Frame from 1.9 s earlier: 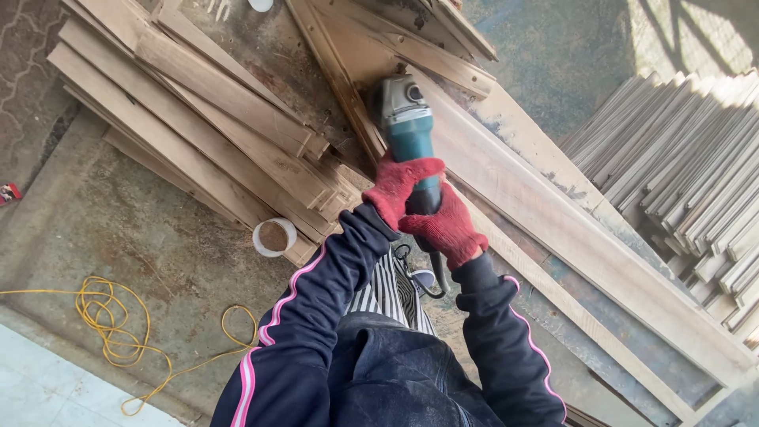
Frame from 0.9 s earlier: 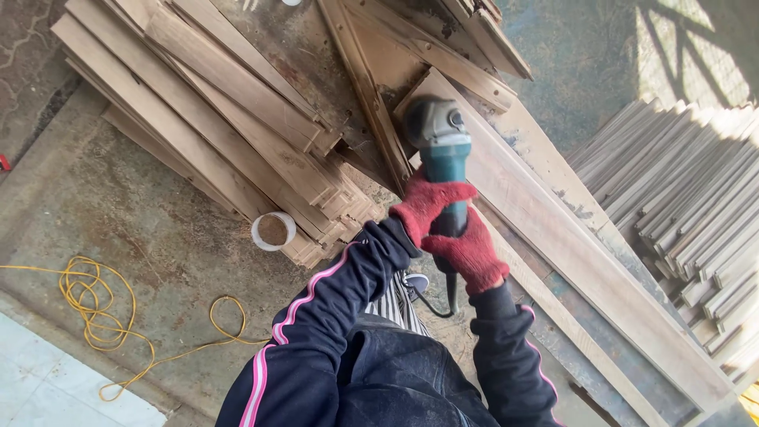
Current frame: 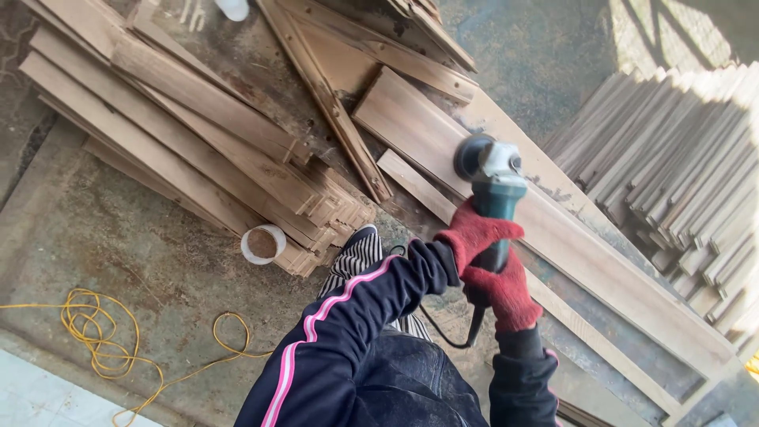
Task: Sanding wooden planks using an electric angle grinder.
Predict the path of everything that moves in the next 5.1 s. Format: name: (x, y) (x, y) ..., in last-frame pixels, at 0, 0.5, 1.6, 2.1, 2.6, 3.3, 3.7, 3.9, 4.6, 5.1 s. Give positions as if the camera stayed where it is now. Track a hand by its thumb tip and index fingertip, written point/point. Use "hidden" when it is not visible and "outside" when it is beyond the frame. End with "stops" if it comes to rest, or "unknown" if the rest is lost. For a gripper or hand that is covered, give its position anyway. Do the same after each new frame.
teal electric angle grinder: (495, 204) (421, 135) (548, 237) (485, 185) (415, 133) (494, 220) (475, 213) (503, 247) (499, 215) (494, 206)
left hand: (525, 231)/(501, 205) (461, 148)/(436, 131) (571, 268)/(545, 236) (515, 207)/(490, 185) (449, 146)/(424, 128) (528, 237)/(502, 214) (499, 239)/(480, 213) (523, 275)/(503, 244) (509, 240)/(495, 213) (508, 228)/(497, 207)
right hand: (460, 270)/(478, 262) (392, 218)/(419, 195) (500, 300)/(519, 295) (453, 257)/(473, 246) (390, 210)/(415, 188) (456, 279)/(476, 265) (434, 279)/(457, 266) (452, 300)/(474, 297) (447, 267)/(469, 260) (441, 259)/(464, 248)

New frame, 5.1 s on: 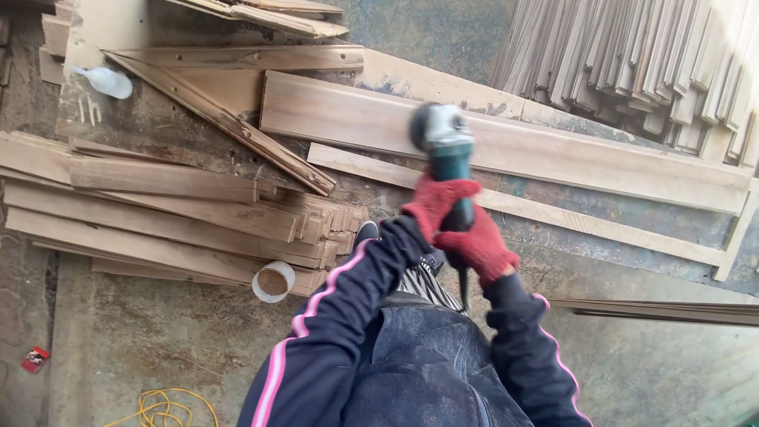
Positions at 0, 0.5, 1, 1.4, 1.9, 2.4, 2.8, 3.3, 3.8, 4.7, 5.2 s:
teal electric angle grinder: (451, 168) (398, 166) (489, 177) (392, 165) (501, 182) (465, 179) (449, 187) (357, 157) (326, 159) (512, 203) (452, 201)
left hand: (475, 182)/(458, 166) (430, 180)/(409, 164) (511, 194)/(490, 171) (425, 180)/(403, 165) (530, 201)/(504, 178) (492, 197)/(469, 175) (480, 204)/(456, 184) (389, 163)/(368, 153) (359, 165)/(336, 160) (540, 211)/(513, 194) (476, 203)/(455, 189)
right hand: (423, 243)/(443, 221) (386, 240)/(404, 211) (458, 243)/(474, 231) (386, 240)/(406, 209) (470, 247)/(488, 236) (435, 250)/(455, 230) (427, 259)/(448, 238) (351, 237)/(372, 206) (338, 237)/(356, 201) (489, 260)/(503, 245) (440, 267)/(451, 240)

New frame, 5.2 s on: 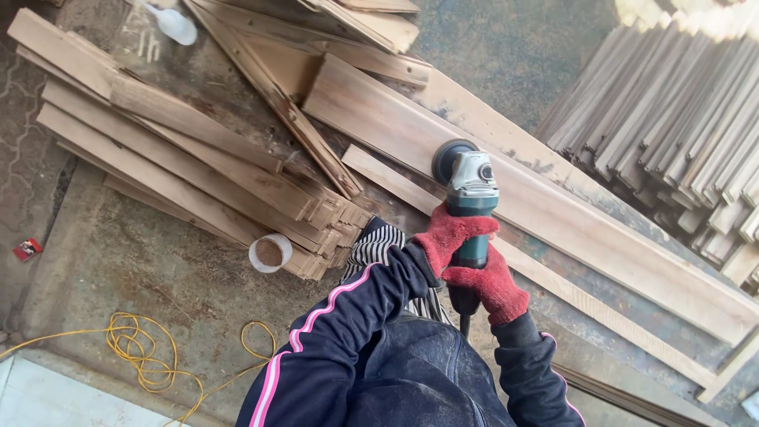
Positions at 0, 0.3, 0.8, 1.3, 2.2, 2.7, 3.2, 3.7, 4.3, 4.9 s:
teal electric angle grinder: (471, 216) (403, 189) (388, 169) (412, 182) (371, 149) (450, 177) (563, 256) (414, 177) (382, 183) (525, 273)
left hand: (495, 224)/(476, 205) (430, 192)/(412, 177) (413, 166)/(399, 157) (436, 185)/(422, 170) (398, 147)/(380, 137) (476, 180)/(459, 166) (557, 311)/(587, 273) (437, 177)/(422, 166) (408, 180)/(395, 168) (536, 316)/(545, 268)
right hand: (440, 276)/(458, 253) (380, 252)/(398, 226) (361, 237)/(381, 210) (385, 248)/(403, 225) (354, 217)/(369, 192) (420, 243)/(435, 220) (510, 299)/(525, 284) (388, 240)/(406, 217) (360, 251)/(378, 223) (495, 321)/(495, 305)

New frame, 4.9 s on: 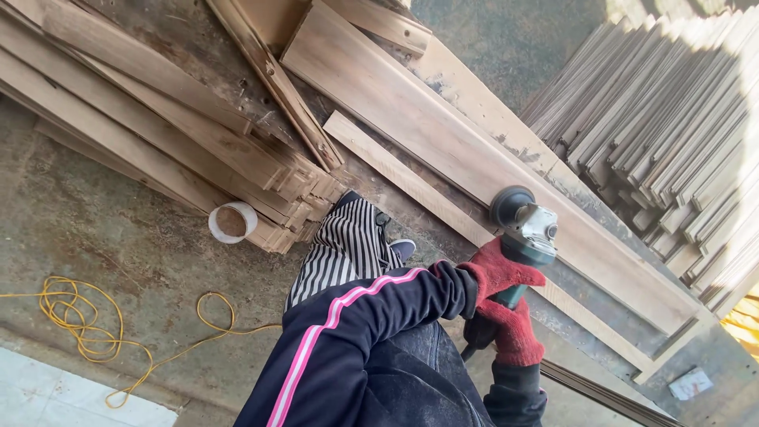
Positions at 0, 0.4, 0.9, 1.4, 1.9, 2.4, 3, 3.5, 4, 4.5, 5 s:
teal electric angle grinder: (521, 261) (456, 201) (320, 113) (497, 245) (494, 228) (317, 109) (515, 249) (456, 180) (347, 107) (540, 269) (485, 204)
left hand: (528, 302)/(541, 257) (487, 212)/(469, 186) (354, 115)/(341, 106) (517, 261)/(505, 226) (523, 247)/(508, 215) (351, 128)/(336, 105) (531, 271)/(520, 237) (491, 189)/(472, 164) (382, 106)/(366, 105) (549, 306)/(559, 265) (518, 219)/(498, 190)
right hand: (485, 305)/(486, 290) (418, 264)/(433, 241) (305, 193)/(324, 167) (460, 297)/(468, 274) (454, 283)/(461, 265) (303, 191)/(322, 168) (483, 301)/(484, 284) (418, 244)/(431, 222) (333, 189)/(350, 165) (505, 314)/(502, 297) (446, 269)/(457, 243)

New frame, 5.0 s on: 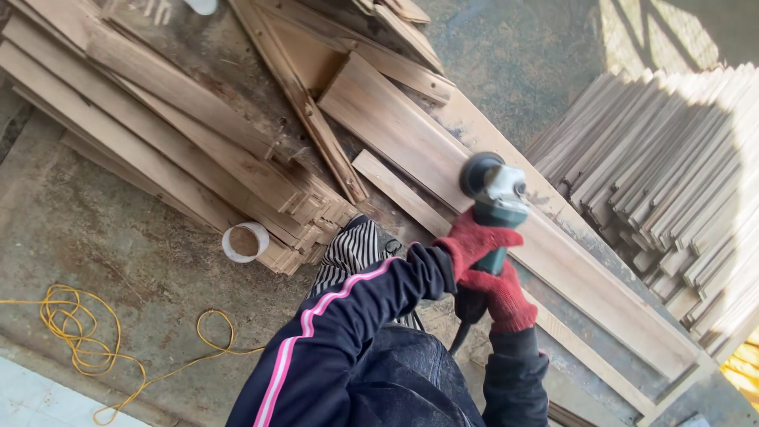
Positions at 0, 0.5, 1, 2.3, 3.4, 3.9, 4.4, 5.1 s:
teal electric angle grinder: (495, 223) (373, 116) (540, 269) (420, 182) (348, 139) (486, 240) (490, 240) (387, 128)
left hand: (528, 239)/(506, 210) (402, 120)/(385, 112) (567, 267)/(547, 248) (442, 182)/(429, 167) (376, 139)/(363, 128) (509, 273)/(508, 225) (516, 260)/(503, 231) (417, 135)/(397, 126)
right hand: (456, 283)/(466, 259) (350, 186)/(369, 170) (492, 313)/(500, 293) (384, 247)/(400, 225) (325, 209)/(343, 188) (437, 291)/(450, 273) (456, 293)/(459, 277) (354, 193)/(373, 178)

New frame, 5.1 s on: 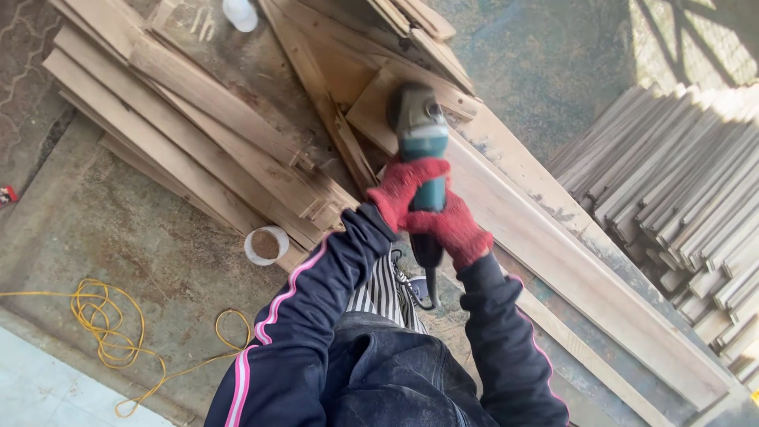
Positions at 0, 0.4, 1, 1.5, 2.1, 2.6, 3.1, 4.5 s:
teal electric angle grinder: (423, 158) (573, 295) (508, 227) (579, 273) (555, 258) (556, 257) (490, 196) (547, 267)
left hand: (453, 163)/(431, 152) (584, 311)/(573, 282) (530, 245)/(515, 225) (581, 291)/(571, 267) (564, 279)/(550, 256) (567, 272)/(551, 254) (518, 213)/(507, 196) (556, 282)/(543, 260)
right hand: (394, 224)/(410, 206) (523, 332)/(531, 318) (481, 273)/(492, 259) (534, 291)/(545, 292) (508, 279)/(515, 277) (510, 276)/(516, 275) (461, 244)/(467, 231) (502, 285)/(509, 282)

